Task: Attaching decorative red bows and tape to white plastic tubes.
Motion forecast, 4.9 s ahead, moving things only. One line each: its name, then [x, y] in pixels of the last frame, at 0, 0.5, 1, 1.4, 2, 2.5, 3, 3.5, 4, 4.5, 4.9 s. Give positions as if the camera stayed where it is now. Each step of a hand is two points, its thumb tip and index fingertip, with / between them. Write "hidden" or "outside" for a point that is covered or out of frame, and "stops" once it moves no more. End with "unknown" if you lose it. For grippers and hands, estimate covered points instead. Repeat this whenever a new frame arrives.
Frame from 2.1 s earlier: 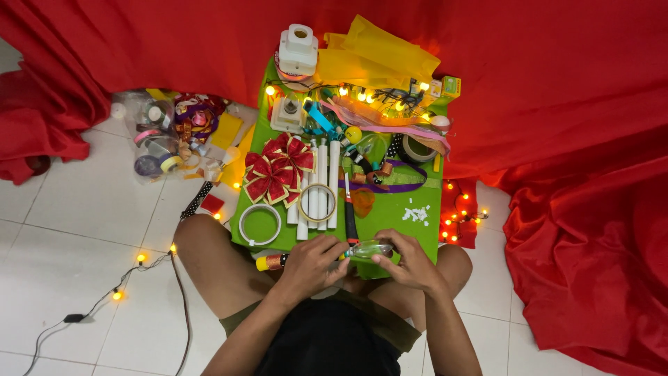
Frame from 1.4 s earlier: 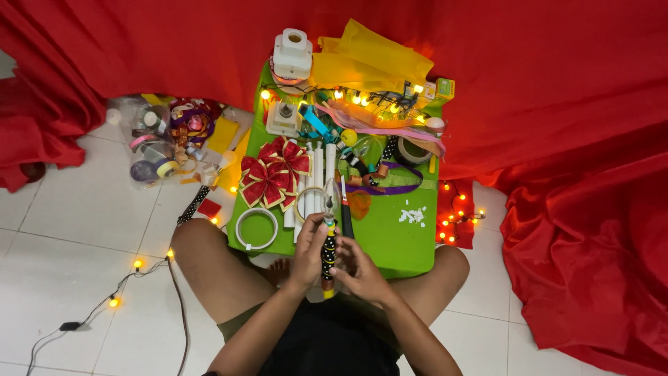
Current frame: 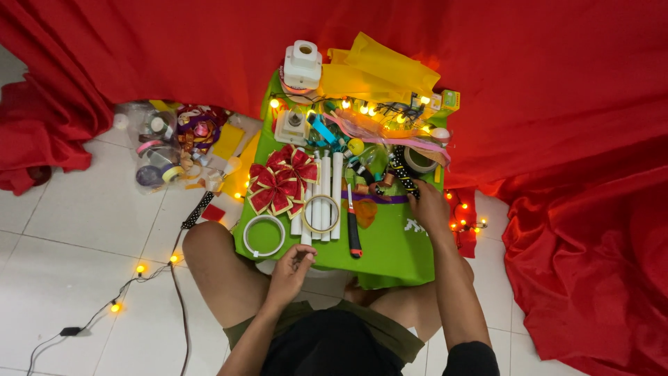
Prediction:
polka-dot wrapped tube with clear bulb: [402, 174] [403, 176] [407, 180] [378, 210] [328, 243] [340, 242] [402, 221] [399, 216] stops
red bow with gold trim: [272, 191] [272, 191] [272, 191] [272, 191] [272, 191] [272, 191] [272, 191] [272, 191] [280, 192] [282, 190] [271, 219]
left hand: [311, 256]/[317, 252] [312, 258]/[317, 254] [314, 259]/[319, 255] [326, 258]/[327, 243] [337, 256]/[334, 235] [345, 260]/[341, 241] [324, 264]/[329, 253] [271, 225]/[271, 217] [277, 202]/[277, 182] [274, 196]/[279, 186] [274, 223]/[267, 211]
right hand: [411, 197]/[414, 183] [417, 204]/[421, 191] [420, 206]/[423, 192] [380, 237]/[385, 216] [337, 260]/[339, 243] [348, 267]/[349, 246] [394, 243]/[402, 230] [394, 238]/[402, 228] [397, 240]/[406, 230] [402, 238]/[408, 230] [390, 242]/[391, 231]

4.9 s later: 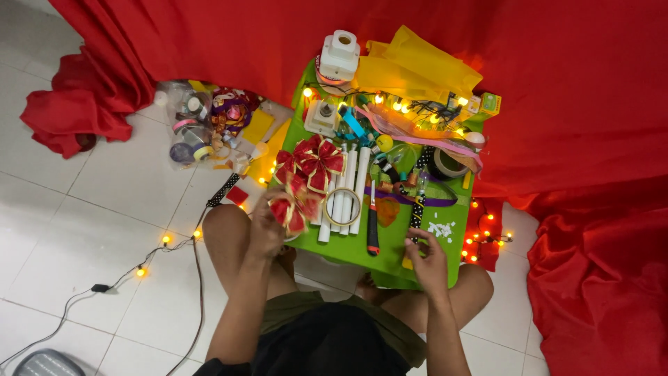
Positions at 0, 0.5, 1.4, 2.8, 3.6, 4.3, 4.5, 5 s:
red bow with gold trim: [293, 206] [357, 246] [410, 224] [409, 218] stops
yellow tape roll: [342, 207] [342, 207] [342, 207] [375, 244] [385, 245] [382, 267] [381, 267] [382, 256]
left hand: [295, 210]/[289, 197] [350, 259]/[349, 235] [303, 222]/[307, 215] [360, 258]/[369, 248] [368, 251]/[369, 242] [367, 273]/[378, 258] [367, 277]/[378, 261] [366, 262]/[366, 250]
right hand: [408, 242]/[410, 231] [364, 255]/[368, 243] [416, 239]/[425, 230] [383, 255]/[389, 227] [381, 256]/[390, 245] [383, 274]/[386, 257] [385, 275]/[386, 257] [384, 270]/[390, 252]

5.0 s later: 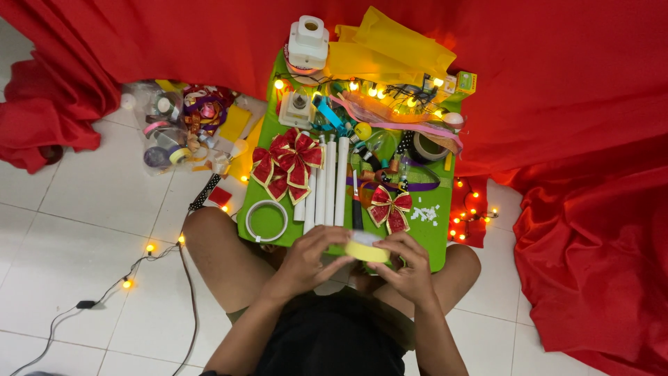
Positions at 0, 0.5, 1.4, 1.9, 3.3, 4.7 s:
yellow tape roll: [366, 248] [375, 224] [375, 222] [372, 223] [374, 232] [323, 209]
craft knife with black and red handle: [356, 211] [356, 211] [356, 211] [356, 211] [356, 211] [375, 230]
left hand: [350, 255]/[349, 243] [349, 234]/[350, 228] [345, 230]/[347, 225] [348, 228]/[346, 225] [349, 236]/[350, 233] [308, 224]/[327, 227]
right hand: [369, 261]/[374, 243] [363, 242]/[367, 241] [362, 239]/[366, 239] [360, 241]/[365, 238] [370, 247]/[376, 231] [374, 247]/[379, 221]

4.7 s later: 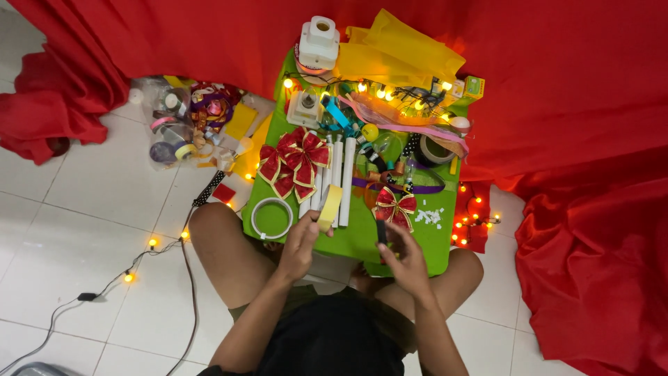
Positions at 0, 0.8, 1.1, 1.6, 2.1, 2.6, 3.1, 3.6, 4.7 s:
craft knife with black and red handle: [381, 230] [368, 242] [367, 240] [366, 240] [362, 239] [363, 241] [362, 239] [358, 237] [366, 214]
left hand: [314, 223]/[332, 226] [336, 228]/[342, 234] [337, 229]/[341, 234] [338, 231]/[341, 237] [335, 231]/[338, 236] [335, 231]/[339, 235] [334, 229]/[337, 233] [329, 230]/[334, 234] [340, 222]/[332, 208]
right hand: [378, 248]/[383, 223] [386, 253]/[379, 239] [384, 251]/[379, 239] [382, 252]/[377, 238] [377, 251]/[372, 237] [378, 251]/[375, 239] [376, 250]/[374, 238] [372, 248]/[370, 236] [359, 234]/[368, 222]

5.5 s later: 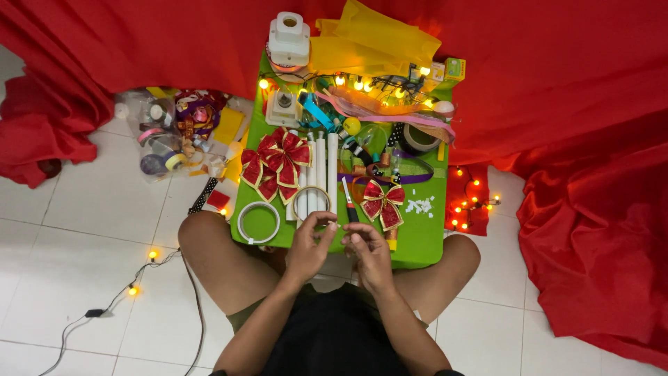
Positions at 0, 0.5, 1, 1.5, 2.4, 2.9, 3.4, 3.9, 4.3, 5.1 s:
red bow with gold trim: [383, 203] [383, 203] [383, 203] [383, 203] [356, 223] [354, 226] [354, 227] [355, 228] [355, 229] [369, 232]
left hand: [334, 226]/[337, 218] [349, 231]/[351, 224] [354, 236]/[354, 226] [349, 239]/[352, 230] [347, 224]/[349, 214] [346, 230]/[349, 219] [346, 230]/[349, 221] [345, 232]/[349, 221] [345, 232]/[350, 222] [359, 234]/[364, 226]
right hand: [355, 235]/[351, 227] [355, 233]/[351, 232] [383, 225]/[378, 226] [391, 224]/[394, 216] [393, 244]/[390, 224] [368, 236]/[372, 226] [370, 234]/[376, 227] [369, 234]/[374, 226] [369, 236]/[372, 228] [385, 243]/[386, 233]

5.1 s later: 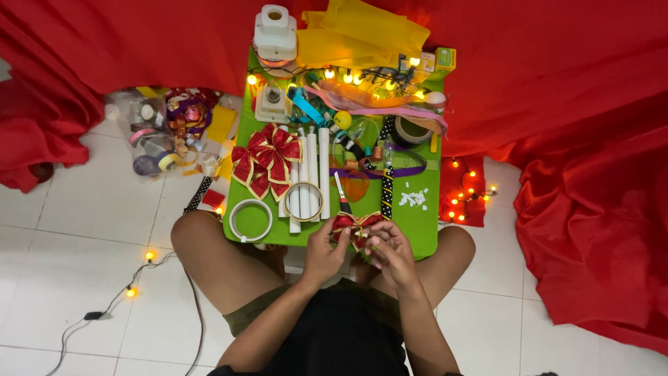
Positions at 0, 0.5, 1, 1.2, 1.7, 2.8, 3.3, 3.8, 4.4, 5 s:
polka-dot wrapped tube with clear bulb: [387, 191] [387, 191] [389, 189] [390, 190] [367, 213] [354, 225] [353, 226] [372, 226] [383, 241] [380, 242]
red bow with gold trim: [358, 227] [416, 222] [456, 212] [454, 208] [400, 199] [363, 204] [363, 203] [372, 212] [379, 220] [376, 221]
left hand: [347, 230]/[352, 221] [375, 208]/[372, 198] [400, 204]/[381, 185] [398, 207]/[383, 186] [372, 239]/[360, 211] [357, 238]/[351, 214] [356, 235]/[349, 210] [360, 235]/[364, 223] [375, 254]/[373, 225] [376, 251]/[375, 227]
right hand: [374, 238]/[375, 228] [446, 236]/[438, 226] [486, 237]/[473, 225] [488, 236]/[472, 222] [428, 225]/[414, 212] [363, 239]/[370, 221] [351, 247]/[371, 222] [363, 238]/[394, 226] [383, 251]/[406, 234] [381, 252]/[403, 236]

